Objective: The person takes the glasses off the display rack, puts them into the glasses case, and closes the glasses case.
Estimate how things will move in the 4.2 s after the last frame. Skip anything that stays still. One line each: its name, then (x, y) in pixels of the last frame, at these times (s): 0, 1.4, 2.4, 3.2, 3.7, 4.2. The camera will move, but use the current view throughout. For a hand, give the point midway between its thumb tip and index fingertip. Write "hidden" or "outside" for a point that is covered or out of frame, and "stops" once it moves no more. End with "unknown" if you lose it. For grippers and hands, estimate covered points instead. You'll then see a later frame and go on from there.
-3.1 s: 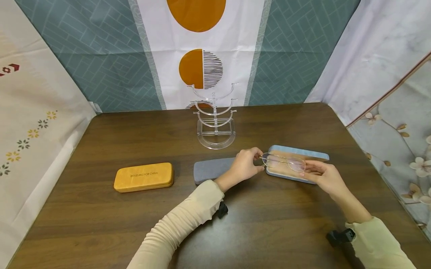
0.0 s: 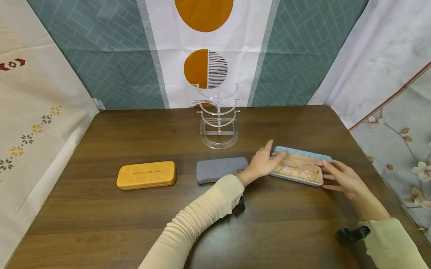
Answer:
left hand: (277, 146) (279, 146) (280, 152) (280, 156) stops
right hand: (326, 161) (320, 151) (317, 154) (317, 156) stops

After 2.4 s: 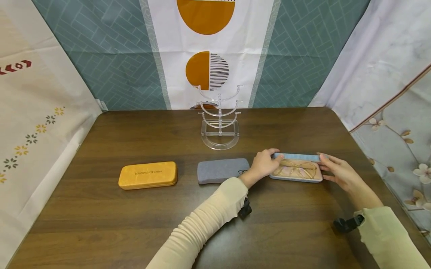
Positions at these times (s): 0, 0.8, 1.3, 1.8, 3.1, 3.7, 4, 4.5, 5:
left hand: (280, 153) (281, 157) (280, 159) (280, 160) (276, 165) (276, 160) stops
right hand: (317, 155) (318, 158) (317, 160) (317, 161) (312, 162) (321, 158) (323, 155) (310, 153) unknown

